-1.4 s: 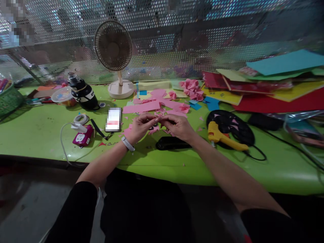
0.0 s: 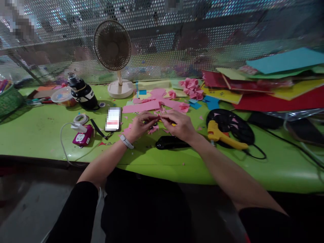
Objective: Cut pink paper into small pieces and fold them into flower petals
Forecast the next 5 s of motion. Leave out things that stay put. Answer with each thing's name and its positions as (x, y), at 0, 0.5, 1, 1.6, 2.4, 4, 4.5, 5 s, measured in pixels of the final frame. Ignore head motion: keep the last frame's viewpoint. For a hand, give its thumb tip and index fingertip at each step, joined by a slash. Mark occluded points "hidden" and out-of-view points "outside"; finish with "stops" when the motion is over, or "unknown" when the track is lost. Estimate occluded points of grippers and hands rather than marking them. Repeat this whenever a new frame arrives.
small pink paper petal: (159, 116) (157, 122) (158, 125) stops
translucent glue stick: hidden hidden hidden hidden hidden (253, 88) (311, 92) hidden
left hand: (158, 121)/(159, 118) (159, 123)/(159, 124) (160, 126)/(159, 129) (156, 122)/(156, 124) (155, 119)/(155, 121) (158, 123)/(158, 124) stops
right hand: (163, 120)/(158, 118) (171, 113)/(168, 113) (173, 115)/(171, 116) (167, 117)/(164, 119) (204, 95)/(203, 97) (259, 101)/(261, 101) (300, 110)/(309, 111) unknown

